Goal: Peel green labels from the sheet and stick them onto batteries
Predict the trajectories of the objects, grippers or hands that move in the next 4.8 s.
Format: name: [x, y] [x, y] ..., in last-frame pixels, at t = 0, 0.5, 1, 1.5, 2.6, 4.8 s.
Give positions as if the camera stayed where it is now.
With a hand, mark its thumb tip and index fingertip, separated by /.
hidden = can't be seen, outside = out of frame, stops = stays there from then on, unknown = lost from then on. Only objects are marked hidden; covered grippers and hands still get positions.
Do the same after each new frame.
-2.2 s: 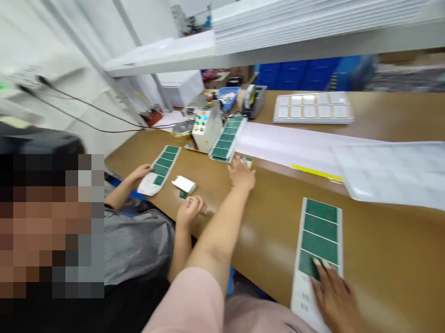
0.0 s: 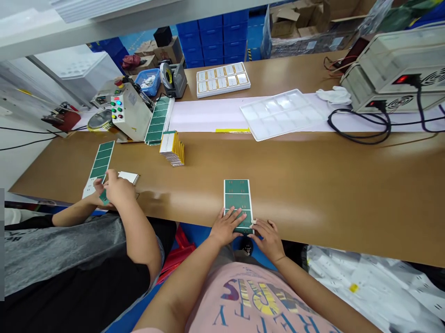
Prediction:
white backing sheet with green labels: [238, 207] [237, 217] [235, 217] [237, 215] [233, 207] [241, 190]
green label: [242, 229] [242, 238] [239, 235] [242, 230] [238, 218] [230, 193]
right hand: [251, 234]/[252, 227] [251, 239]/[252, 229] [252, 240]/[251, 238] [249, 223]/[249, 218] [252, 219]/[256, 211] unknown

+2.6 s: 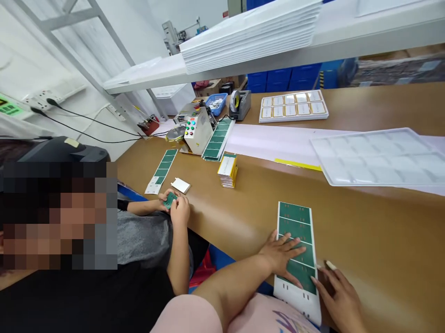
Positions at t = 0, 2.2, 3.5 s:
white backing sheet with green labels: [296, 259] [313, 241] [313, 241]
yellow-edged flat battery: hidden [214, 202] [258, 234]
green label: [300, 276] [296, 240] [260, 231]
left hand: [304, 286]/[306, 249] [221, 199]/[210, 196] [267, 244]/[255, 224]

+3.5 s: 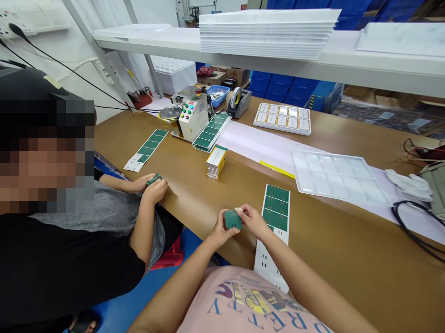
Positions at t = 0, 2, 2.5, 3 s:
yellow-edged flat battery: [232, 221] [239, 224] [248, 215] [263, 225]
green label: [234, 219] [239, 222] [249, 215] [264, 222]
left hand: [238, 230]/[231, 213] [233, 217]/[234, 224] [243, 211]/[243, 216] [265, 218]/[265, 208]
right hand: [236, 209]/[240, 214] [238, 208]/[241, 214] [250, 204]/[246, 207] [259, 212]/[245, 210]

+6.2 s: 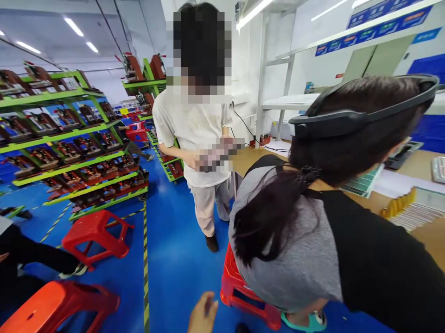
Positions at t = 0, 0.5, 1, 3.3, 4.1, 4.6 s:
yellow-edged silver battery: hidden hidden hidden outside [308, 142] [312, 150]
left hand: [221, 292]/[220, 287] [212, 230]/[207, 220] [198, 158]/[199, 169] [325, 169]/[328, 172] [307, 142]/[308, 148] [310, 151]/[311, 147]

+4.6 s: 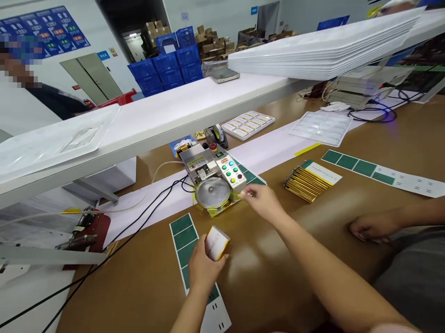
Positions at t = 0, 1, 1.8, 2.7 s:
yellow-edged silver battery: [216, 243] [229, 251] [233, 245] [246, 268]
strip of yellow tape: [236, 195] [234, 235] [237, 233] [252, 254]
left hand: [223, 253]/[205, 235] [226, 265]/[229, 238] [230, 257]/[221, 230] [253, 287]/[239, 248]
right hand: [236, 198]/[241, 198] [237, 237]/[242, 238] [247, 245]/[254, 222] [243, 222]/[230, 224]

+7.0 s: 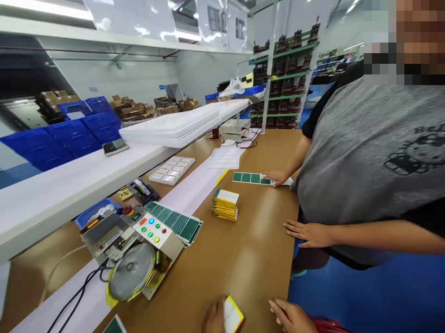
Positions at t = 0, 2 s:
right hand: [270, 298]/[270, 307] [161, 294]/[171, 284]

